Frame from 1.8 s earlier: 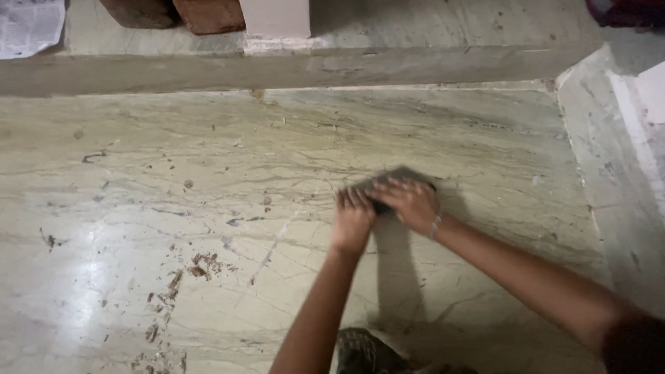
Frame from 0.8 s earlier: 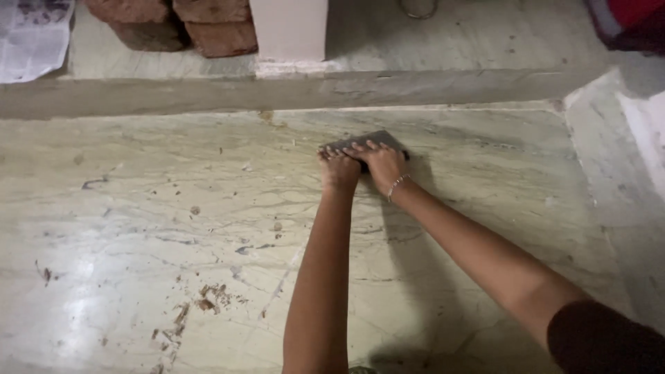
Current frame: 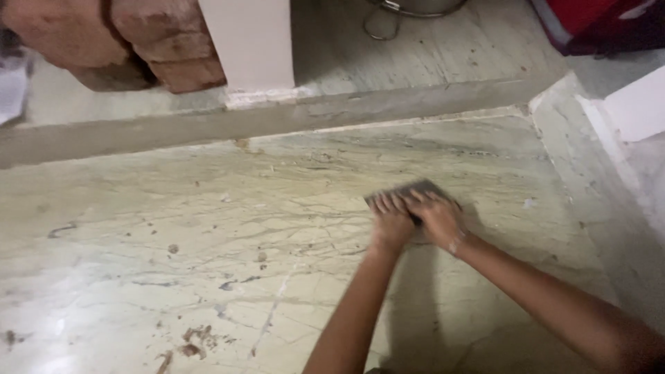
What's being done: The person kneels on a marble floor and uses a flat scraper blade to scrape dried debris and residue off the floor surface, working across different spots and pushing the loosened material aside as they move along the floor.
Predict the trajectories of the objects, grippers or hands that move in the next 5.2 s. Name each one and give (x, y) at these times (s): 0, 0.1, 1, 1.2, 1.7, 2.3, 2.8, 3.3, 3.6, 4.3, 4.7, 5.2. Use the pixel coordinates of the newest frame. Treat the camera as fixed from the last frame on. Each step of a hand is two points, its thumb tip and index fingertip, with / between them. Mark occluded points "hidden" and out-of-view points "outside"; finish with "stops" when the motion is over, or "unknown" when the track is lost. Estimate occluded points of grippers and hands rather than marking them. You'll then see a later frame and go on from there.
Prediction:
flat metal scraper with black handle: (409, 201) (392, 171) (403, 147) (413, 176) (384, 148) (409, 100) (351, 121) (317, 141) (397, 129) (242, 230) (325, 237) (283, 228)
left hand: (406, 214)/(396, 193) (388, 186)/(376, 165) (345, 251)/(346, 200) (343, 251)/(343, 200) (327, 266)/(331, 213) (290, 331)/(284, 284) (289, 345)/(276, 303) (298, 347)/(276, 299) (303, 334)/(289, 280) (248, 342)/(209, 295) (327, 282)/(304, 251) (284, 280)/(266, 249)
right hand: (427, 217)/(406, 203) (405, 186)/(386, 176) (422, 164)/(389, 141) (425, 190)/(393, 169) (402, 158)/(366, 143) (411, 124)/(397, 110) (361, 129)/(359, 126) (332, 147)/(328, 142) (402, 136)/(402, 107) (249, 225)/(259, 187) (348, 251)/(321, 249) (295, 234)/(270, 239)

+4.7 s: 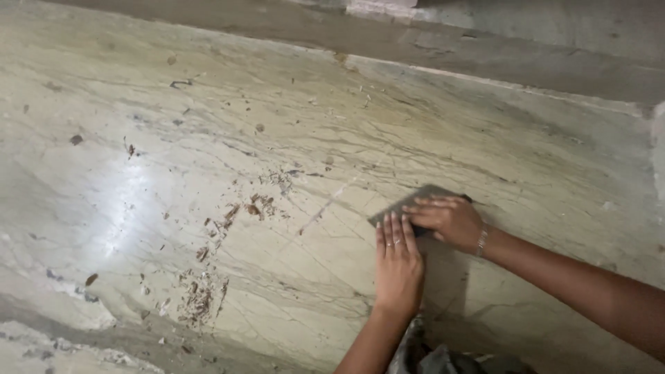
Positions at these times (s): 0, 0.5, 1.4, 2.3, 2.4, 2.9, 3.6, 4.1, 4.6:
flat metal scraper with black handle: (418, 209) (377, 188) (341, 156) (342, 185) (309, 158) (293, 186) (269, 255) (365, 249) (294, 185)
left hand: (410, 250)/(401, 213) (364, 235)/(360, 201) (331, 198)/(331, 162) (343, 207)/(325, 196) (315, 188)/(301, 165) (262, 210)/(257, 195) (159, 259)/(127, 238) (87, 255)/(74, 234) (142, 239)/(141, 221)
right hand: (431, 231)/(406, 219) (381, 198)/(359, 195) (345, 165)/(331, 160) (338, 206)/(326, 189) (309, 171)/(301, 163) (315, 188)/(305, 180) (269, 256)/(279, 224) (386, 259)/(360, 256) (320, 191)/(292, 191)

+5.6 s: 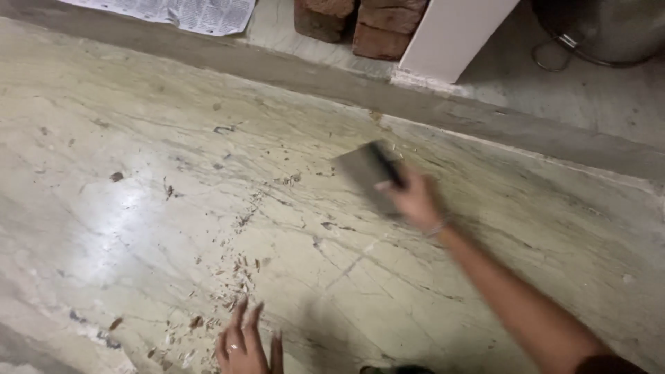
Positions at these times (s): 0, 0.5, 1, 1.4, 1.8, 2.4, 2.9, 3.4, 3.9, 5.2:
flat metal scraper with black handle: (374, 179) (348, 170) (444, 176) (285, 207) (341, 206) (355, 198) (329, 200) (366, 205) (398, 184) (362, 187)
right hand: (381, 183)/(387, 172) (354, 172)/(367, 165) (434, 172)/(450, 169) (299, 205)/(305, 189) (349, 218)/(332, 213) (358, 212)/(338, 204) (335, 218)/(315, 207) (366, 217)/(352, 206) (392, 195)/(386, 174) (361, 203)/(349, 187)

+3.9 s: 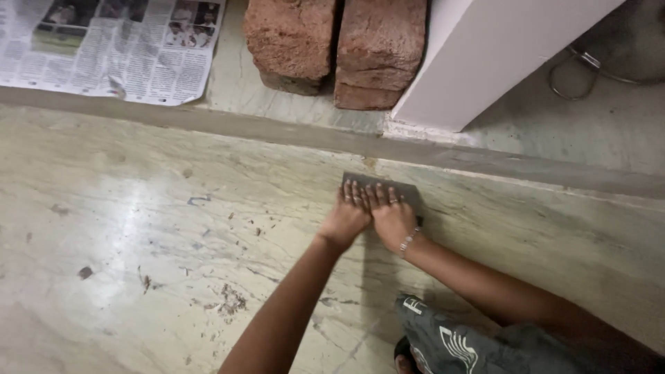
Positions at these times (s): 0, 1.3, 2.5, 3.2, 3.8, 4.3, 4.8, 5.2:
flat metal scraper with black handle: (381, 197) (339, 208) (282, 222) (226, 230) (233, 289) (209, 335) outside (94, 370)
pile of brown debris flakes: (226, 306) (226, 306) (226, 306) (226, 306) (226, 306) (226, 306) (226, 306) outside
left hand: (355, 213)/(360, 184) (319, 252)/(323, 212) (193, 368)/(184, 329) outside/(164, 345) outside outside outside outside
right hand: (375, 210)/(368, 186) (340, 226)/(324, 210) (311, 226)/(294, 213) (248, 226)/(213, 242) (249, 286)/(219, 298) (223, 330)/(190, 344) outside (93, 363)/outside

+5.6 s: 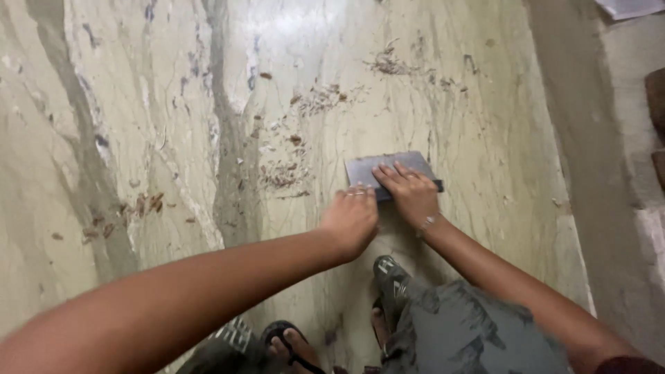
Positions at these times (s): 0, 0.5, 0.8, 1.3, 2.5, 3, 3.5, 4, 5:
flat metal scraper with black handle: (391, 176) (387, 183) (352, 195) outside (233, 31) (236, 37) (254, 22) (222, 41) (168, 137)
pile of brown debris flakes: (296, 140) (296, 140) (296, 140) outside (280, 6) stops
left hand: (372, 224)/(371, 192) (358, 210)/(364, 193) (333, 236)/(343, 198) (203, 40)/outside (141, 95)/(127, 58) (146, 87)/(136, 53) (207, 96)/(187, 45) (138, 141)/(105, 97) (96, 301)/(70, 294)
right hand: (391, 183)/(377, 168) (393, 189)/(375, 175) (354, 215)/(346, 198) outside (247, 28)/(241, 27) (239, 46)/(221, 28) (253, 36)/(245, 20) (235, 40)/(232, 37) (188, 133)/(178, 129)

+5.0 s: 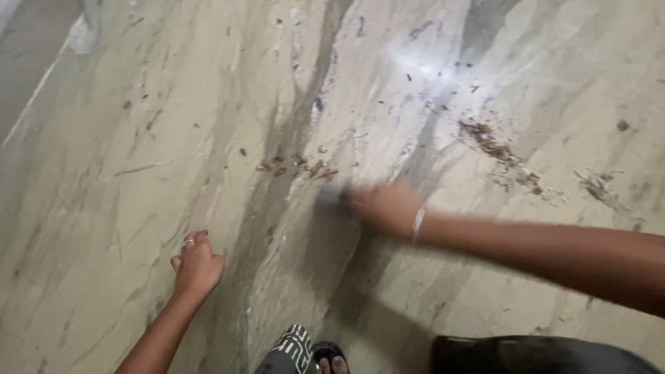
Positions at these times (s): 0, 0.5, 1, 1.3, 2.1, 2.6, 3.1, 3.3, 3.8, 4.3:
flat metal scraper with black handle: (345, 198) (421, 80) (326, 247) (400, 111) (348, 143) (376, 141) (445, 74) (458, 87) (248, 219) (489, 113)
left hand: (213, 257)/(202, 234) (244, 271)/(197, 237) (270, 289)/(220, 247) (274, 297)/(219, 259) (275, 304)/(215, 264) (285, 319)/(225, 285) (288, 352)/(232, 312) (277, 356)/(221, 316) (285, 360)/(231, 314) (276, 372)/(232, 320)
right hand: (361, 209)/(356, 196) (419, 105)/(424, 71) (333, 259)/(328, 245) (405, 125)/(410, 110) (348, 148)/(357, 127) (399, 148)/(398, 143) (453, 86)/(462, 82) (459, 114)/(469, 99) (242, 235)/(237, 212) (481, 130)/(502, 132)

